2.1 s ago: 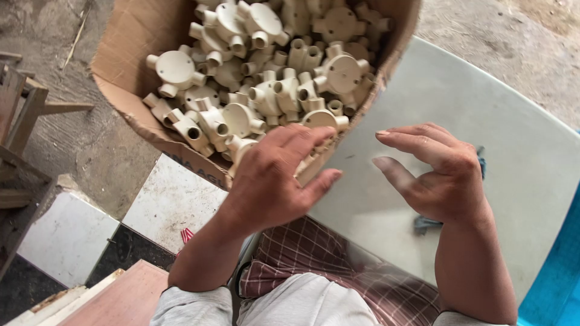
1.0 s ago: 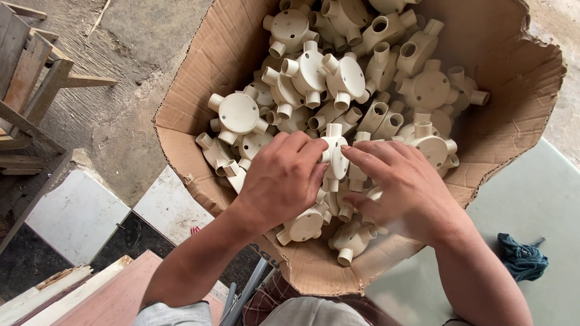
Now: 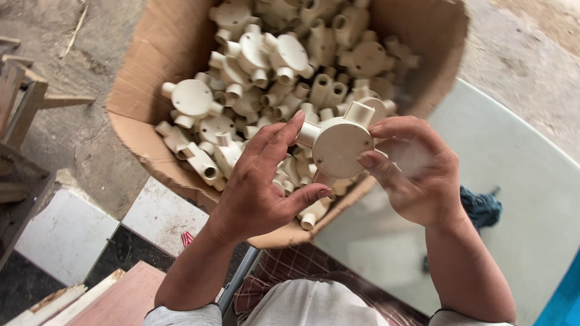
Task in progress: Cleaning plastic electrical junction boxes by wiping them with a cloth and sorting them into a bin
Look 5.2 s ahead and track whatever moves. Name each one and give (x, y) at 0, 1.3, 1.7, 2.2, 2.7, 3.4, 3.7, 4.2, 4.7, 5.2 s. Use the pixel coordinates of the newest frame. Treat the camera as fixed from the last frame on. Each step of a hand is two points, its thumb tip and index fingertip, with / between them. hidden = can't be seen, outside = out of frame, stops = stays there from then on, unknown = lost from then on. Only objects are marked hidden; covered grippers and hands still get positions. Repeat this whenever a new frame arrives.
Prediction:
cream round plastic junction box: (343, 149) (460, 223) (459, 220) (456, 221) (458, 218) (459, 224) stops
dark blue cloth: (477, 212) (477, 212) (495, 237) (480, 238) (482, 238) (474, 237) (466, 243) (466, 244) (477, 239) (478, 240)
left hand: (327, 194)/(298, 117) (438, 248)/(481, 205) (437, 248)/(475, 205) (444, 253)/(475, 205) (448, 251)/(476, 201) (448, 249)/(475, 202) (446, 245)/(474, 207) (445, 237)/(467, 208) (438, 237)/(478, 208) (444, 240)/(472, 207)
right hand: (366, 157)/(378, 135) (496, 223)/(507, 209) (511, 240)/(516, 231) (470, 241)/(489, 228) (477, 236)/(493, 221) (474, 227)/(483, 220) (460, 236)/(465, 232) (460, 236)/(466, 235) (477, 229)/(481, 226) (477, 230)/(483, 226)

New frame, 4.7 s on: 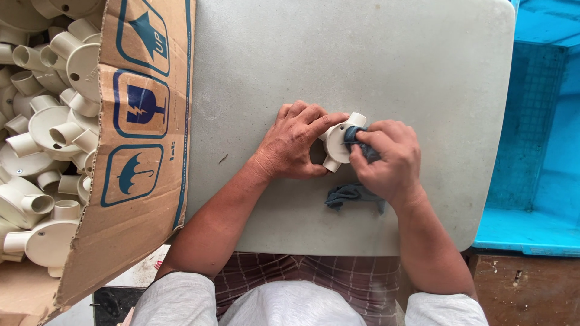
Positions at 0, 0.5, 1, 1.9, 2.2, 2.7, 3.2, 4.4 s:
left hand: (325, 172)/(345, 118) (335, 171)/(343, 120) (327, 177)/(347, 123) (329, 177)/(343, 119) (329, 179)/(346, 117) (341, 175)/(344, 117) (322, 177)/(339, 119) (332, 169)/(337, 120)
right hand: (355, 144)/(357, 138) (358, 144)/(361, 136) (360, 141)/(363, 136) (352, 150)/(354, 141) (360, 138)/(363, 129) (343, 152)/(350, 144) (344, 154)/(347, 145) (338, 151)/(341, 146)

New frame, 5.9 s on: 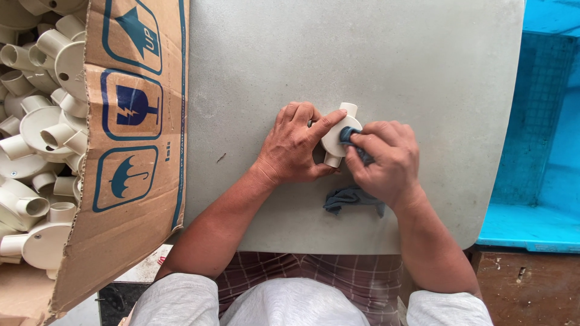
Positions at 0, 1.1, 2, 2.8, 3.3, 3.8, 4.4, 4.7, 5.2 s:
cream round plastic junction box: (341, 136) (334, 124) (336, 112) (334, 114) (339, 112) (335, 113) (341, 115) (339, 114) (335, 109)
dark blue cloth: (362, 156) (357, 144) (355, 144) (355, 144) (364, 135) (356, 147) (361, 140) (364, 141) (381, 148)
left hand: (333, 168)/(342, 115) (332, 146)/(328, 106) (335, 146)/(342, 84) (337, 148)/(347, 86) (335, 153)/(341, 85) (336, 149)/(345, 87) (334, 142)/(335, 95) (331, 139)/(342, 88) (326, 138)/(338, 84)
right hand: (347, 143)/(352, 141) (342, 134)/(340, 126) (338, 133)/(338, 124) (339, 131)/(341, 125) (351, 118)/(351, 110) (337, 138)/(338, 133) (343, 122)/(346, 114) (347, 129)/(352, 124) (365, 121)/(368, 113)

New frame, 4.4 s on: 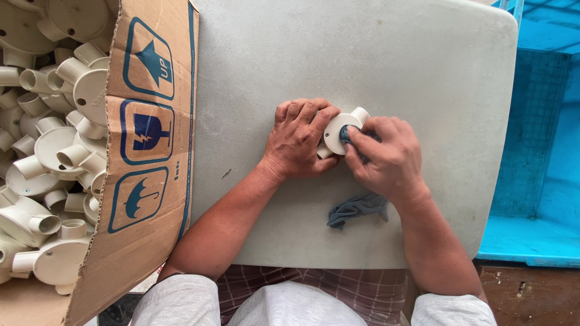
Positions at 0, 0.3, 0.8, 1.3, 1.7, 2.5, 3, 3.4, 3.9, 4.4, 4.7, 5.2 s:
cream round plastic junction box: (343, 133) (340, 132) (337, 127) (335, 126) (335, 125) (330, 123) (331, 124) (330, 125) (331, 124) (330, 128) stops
dark blue cloth: (362, 158) (366, 159) (382, 166) (376, 166) (373, 166) (366, 163) (365, 164) (367, 166) (366, 164) (366, 164) (365, 162) (367, 158)
left hand: (336, 158)/(337, 114) (333, 155)/(343, 108) (328, 154)/(339, 103) (333, 151)/(339, 99) (329, 154)/(339, 96) (328, 148)/(346, 110) (332, 148)/(346, 109) (327, 148)/(345, 110) (336, 162)/(349, 116) (340, 159)/(346, 122) (341, 160)/(343, 115) (337, 165)/(344, 121)
right hand: (345, 141)/(348, 133) (348, 147)/(353, 143) (366, 138)/(369, 131) (360, 149)/(358, 141) (358, 156)/(355, 150) (350, 142)/(355, 143) (355, 142)/(360, 144) (354, 142)/(354, 143) (349, 148)/(350, 145) (351, 148)/(354, 147) (345, 145)/(349, 141) (353, 136)/(352, 128)

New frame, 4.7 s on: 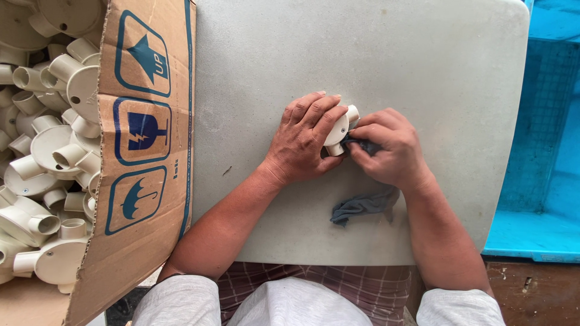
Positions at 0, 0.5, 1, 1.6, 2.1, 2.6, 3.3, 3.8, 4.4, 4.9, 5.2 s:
cream round plastic junction box: (332, 126) (329, 123) (328, 123) (322, 114) (328, 117) stops
left hand: (343, 156)/(346, 110) (340, 162)/(347, 116) (337, 156)/(347, 115) (333, 146)/(349, 111) (338, 149)/(349, 119) (336, 149)/(349, 122) (339, 153)/(342, 134) (335, 148)/(339, 138) (339, 149)/(332, 144) (340, 154)/(348, 127) (337, 154)/(348, 128)
right hand: (347, 141)/(352, 136) (356, 132)/(355, 124) (352, 132)/(352, 132) (346, 141)/(349, 136) (349, 145)/(350, 143) (348, 145)/(352, 146) (353, 138)/(352, 130) (349, 140)/(350, 139) (342, 144)/(348, 135) (342, 153)/(347, 145) (354, 142)/(357, 140)

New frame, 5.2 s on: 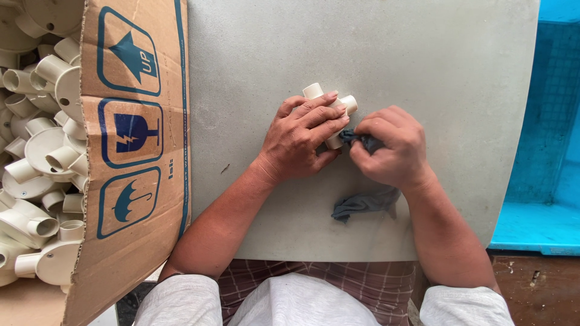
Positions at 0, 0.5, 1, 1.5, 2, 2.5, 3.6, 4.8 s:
left hand: (337, 150)/(347, 123) (340, 149)/(348, 128) (338, 155)/(342, 134) (340, 143)/(338, 134) (333, 141)/(336, 137) (344, 149)/(338, 136) (342, 147)/(343, 122) (335, 151)/(341, 132)
right hand: (353, 137)/(356, 134) (348, 134)/(352, 136) (353, 130)/(353, 128) (351, 132)/(352, 131) (352, 127)/(354, 122) (348, 138)/(349, 135) (346, 135)/(348, 136) (358, 129)/(361, 126)

